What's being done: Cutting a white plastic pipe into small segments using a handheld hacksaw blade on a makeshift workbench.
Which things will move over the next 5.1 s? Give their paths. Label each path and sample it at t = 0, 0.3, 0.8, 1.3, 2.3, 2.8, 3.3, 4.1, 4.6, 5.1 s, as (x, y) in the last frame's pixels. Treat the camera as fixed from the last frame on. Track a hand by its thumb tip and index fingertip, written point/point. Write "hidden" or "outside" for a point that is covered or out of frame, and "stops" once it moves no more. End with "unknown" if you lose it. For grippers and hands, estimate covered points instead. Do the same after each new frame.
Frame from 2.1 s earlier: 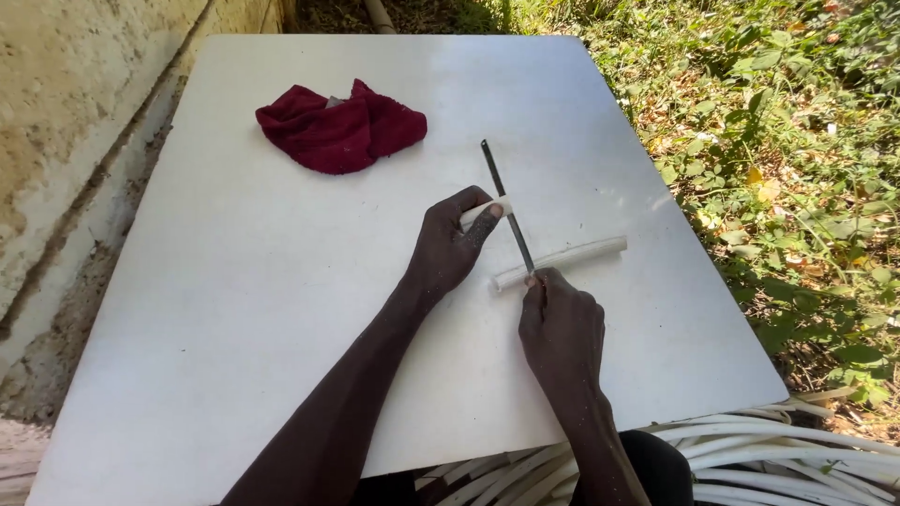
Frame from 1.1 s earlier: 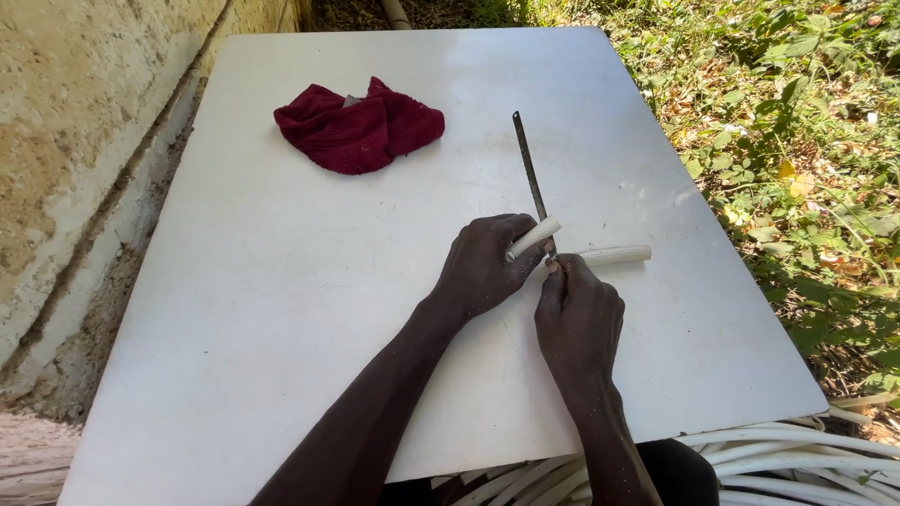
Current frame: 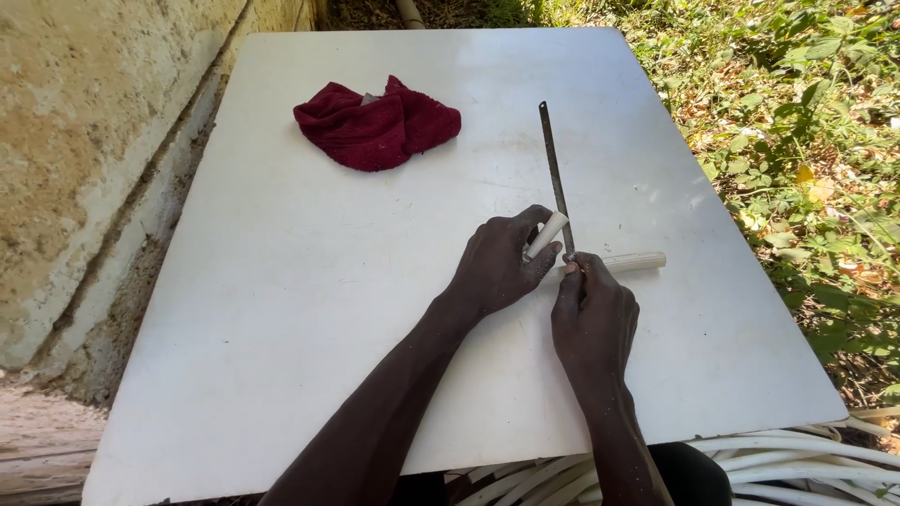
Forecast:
short white pipe segment: (546, 235) (549, 237) (554, 255) (550, 261) (551, 264) (549, 262) (546, 256) (515, 239) (531, 259) (538, 257)
left hand: (562, 246)/(554, 226) (562, 249)/(558, 233) (556, 268)/(562, 246) (552, 275)/(559, 256) (553, 281)/(539, 282) (548, 275)/(551, 264) (549, 271)/(544, 266) (521, 236)/(528, 228) (543, 269)/(555, 251) (545, 268)/(555, 245)
right hand: (581, 268)/(565, 268) (580, 270)/(564, 271) (578, 271)/(564, 276) (580, 272)/(566, 288) (578, 273)/(567, 284) (579, 267)/(565, 281) (581, 267)/(564, 275) (586, 265)/(567, 259) stops

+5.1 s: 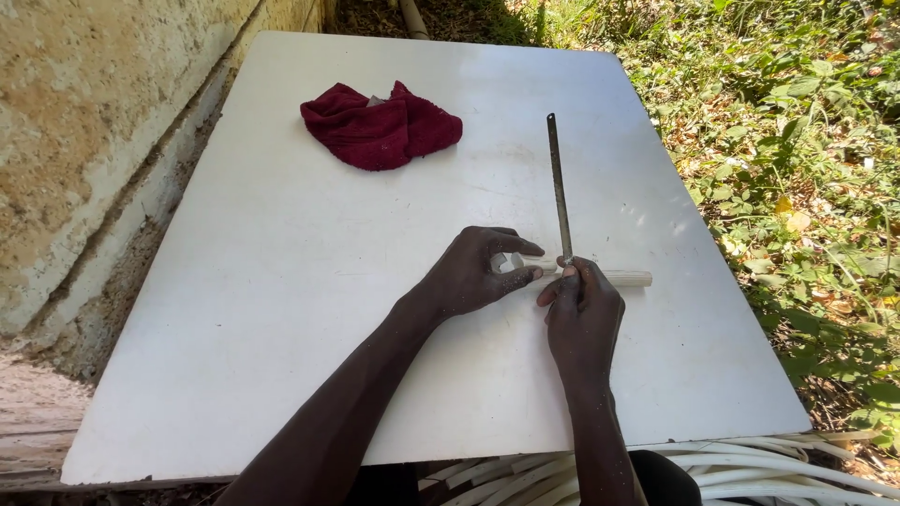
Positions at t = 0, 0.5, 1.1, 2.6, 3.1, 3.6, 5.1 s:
hacksaw blade: (560, 191) (561, 193) (552, 239) (542, 231) (552, 251) (558, 275) (560, 269)
left hand: (535, 273)/(546, 252) (528, 293)/(541, 266) (526, 277)/(529, 259) (534, 279)/(540, 257) (534, 281)/(541, 257) (538, 279)/(532, 269) (533, 270)/(544, 245)
right hand: (575, 269)/(554, 264) (575, 268)/(557, 263) (580, 317)/(571, 314) (567, 288)/(558, 303) (574, 328)/(569, 328) (572, 363)/(573, 357) (581, 364)/(577, 357)

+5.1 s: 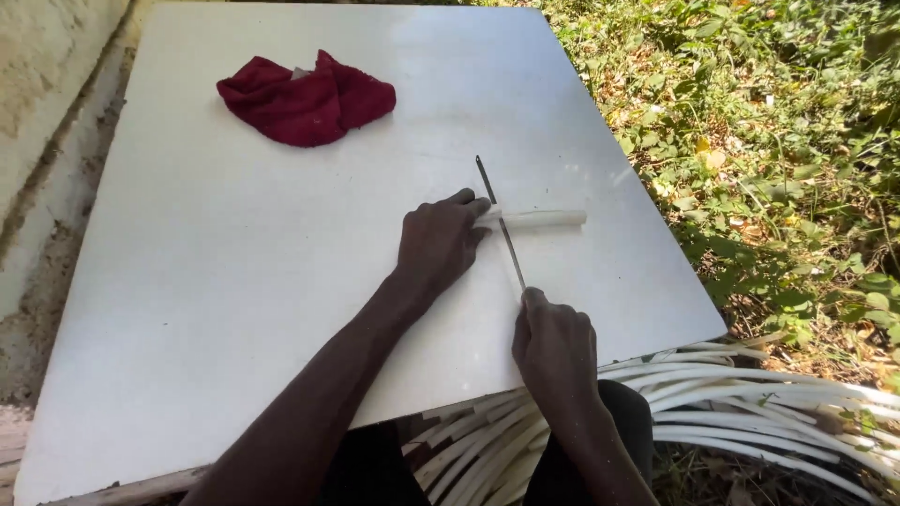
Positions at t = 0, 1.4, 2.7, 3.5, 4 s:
hacksaw blade: (503, 228) (532, 231) (515, 226) stops
long white plastic pipe: (520, 219) (551, 233) (540, 218) stops
left hand: (478, 232)/(487, 207) outside (506, 229)/(502, 215) stops
right hand: (531, 312)/(528, 308) (516, 311)/(515, 324) (539, 305)/(539, 287) stops

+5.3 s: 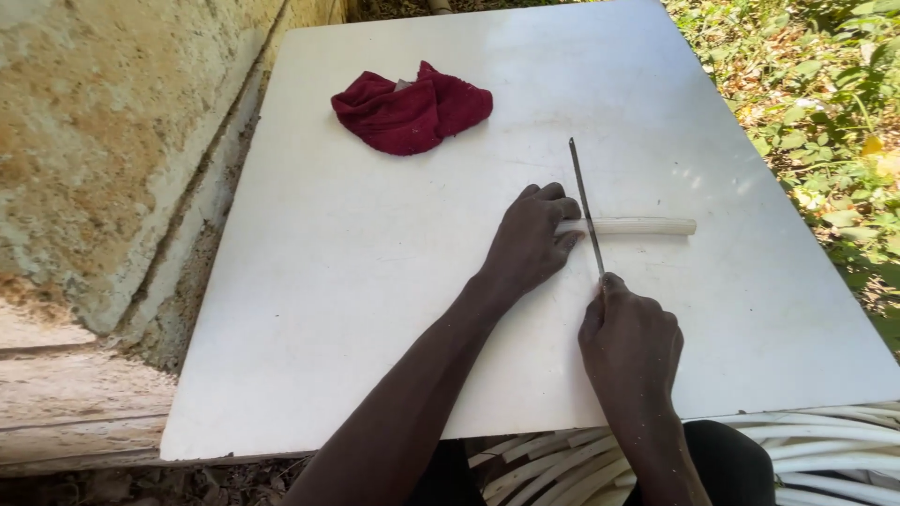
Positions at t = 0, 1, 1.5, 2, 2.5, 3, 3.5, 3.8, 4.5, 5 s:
long white plastic pipe: (624, 225) (622, 227) (623, 230) (625, 227) (620, 226) (619, 232) (612, 216) (608, 214) (611, 216) (629, 235)
left hand: (576, 235)/(578, 219) (583, 233)/(580, 223) (580, 239)/(584, 228) (580, 238)/(583, 227) (578, 240)/(578, 228) (579, 242)/(579, 228) (591, 232)/(574, 227) (585, 203)/(574, 229) (569, 219)/(569, 228) (587, 232)/(593, 226)
right hand: (612, 292)/(612, 281) (608, 300)/(607, 287) (598, 289)/(600, 274) (604, 285)/(604, 276) (609, 270)/(609, 259) (614, 304)/(606, 259) (637, 303)/(627, 257) (620, 300)/(613, 254) (616, 324)/(601, 269) (609, 275)/(598, 234)

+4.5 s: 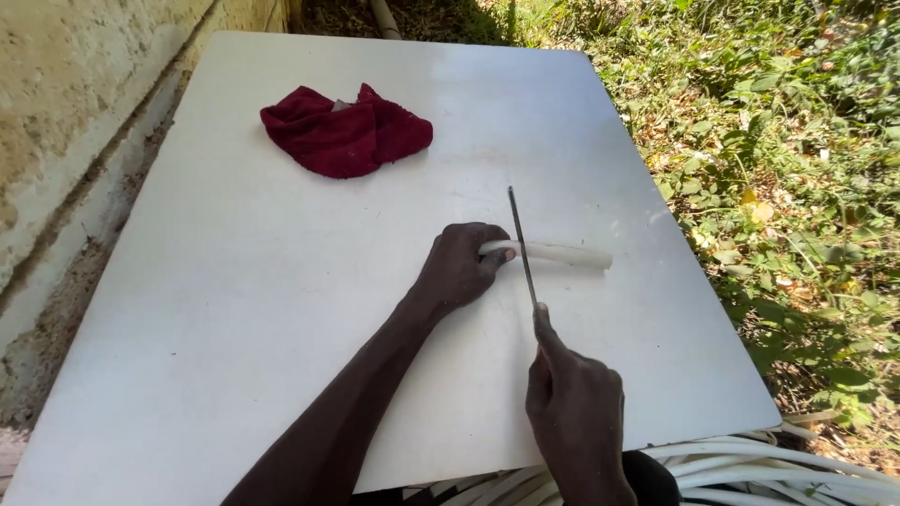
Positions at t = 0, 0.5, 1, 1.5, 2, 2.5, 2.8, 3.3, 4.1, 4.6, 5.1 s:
hacksaw blade: (526, 261) (531, 234) (523, 221) (531, 268) (522, 233) (516, 233) (524, 224) (534, 236) (539, 266) (514, 219) (524, 236)
long white plastic pipe: (547, 252) (562, 270) (555, 254) (551, 249) (552, 264) (543, 237) (554, 250) (567, 249) (564, 250) (555, 261) (553, 233)
left hand: (507, 251)/(507, 260) (524, 265)/(529, 259) (513, 253)/(518, 252) (516, 251)/(510, 263) (516, 263)/(505, 279) (504, 239)/(508, 246) (521, 245)/(522, 252) (528, 250)/(529, 258) (529, 247)/(509, 272) (523, 254)/(519, 265) (508, 228)/(515, 246)
right hand: (549, 358)/(536, 303) (543, 309)/(534, 267) (541, 299)/(533, 253) (552, 382)/(541, 319) (540, 307)/(530, 260) (542, 318)/(529, 270) (543, 302)/(534, 255) (562, 315)/(565, 291) (564, 355)/(564, 363) (540, 286)/(532, 295) (551, 321)/(546, 334)

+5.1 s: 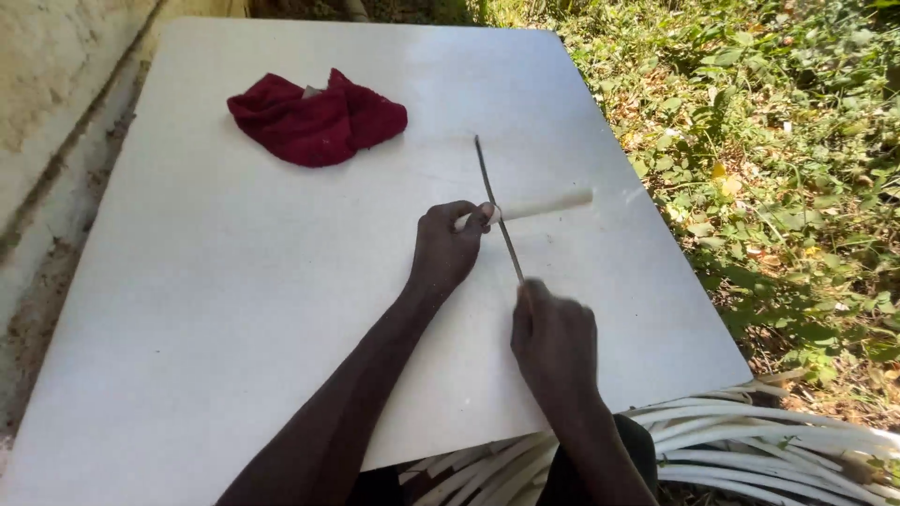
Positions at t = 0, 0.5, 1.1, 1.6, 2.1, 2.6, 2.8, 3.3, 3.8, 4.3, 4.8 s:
hacksaw blade: (498, 212) (507, 237) (495, 211) (493, 223) (498, 205) (489, 222) (502, 208) (493, 225) (487, 247) (560, 187) (520, 210)
long white plastic pipe: (526, 208) (529, 219) (530, 229) (518, 211) (536, 228) (513, 212) (536, 227) (525, 223) (553, 269) (553, 269) (543, 260)
short white pipe segment: hidden hidden hidden hidden hidden hidden hidden hidden (473, 211) (512, 235) (519, 247)
left hand: (483, 206)/(491, 223) (492, 229)/(491, 226) (497, 227)/(492, 231) (480, 212)/(478, 223) (503, 223)/(498, 233) (474, 209)/(472, 222) (504, 230)/(498, 238) (485, 214)/(476, 227) (481, 208)/(475, 213) (508, 245)/(514, 228) (522, 258)/(529, 242)
right hand: (528, 293)/(524, 306) (551, 308)/(547, 310) (523, 274)/(517, 264) (524, 310)/(517, 295) (531, 279)/(524, 267) (514, 303)/(509, 288) (526, 273)/(520, 262) (518, 295)/(510, 283) (517, 309)/(514, 300) (597, 271)/(587, 270) (567, 270)/(563, 252)

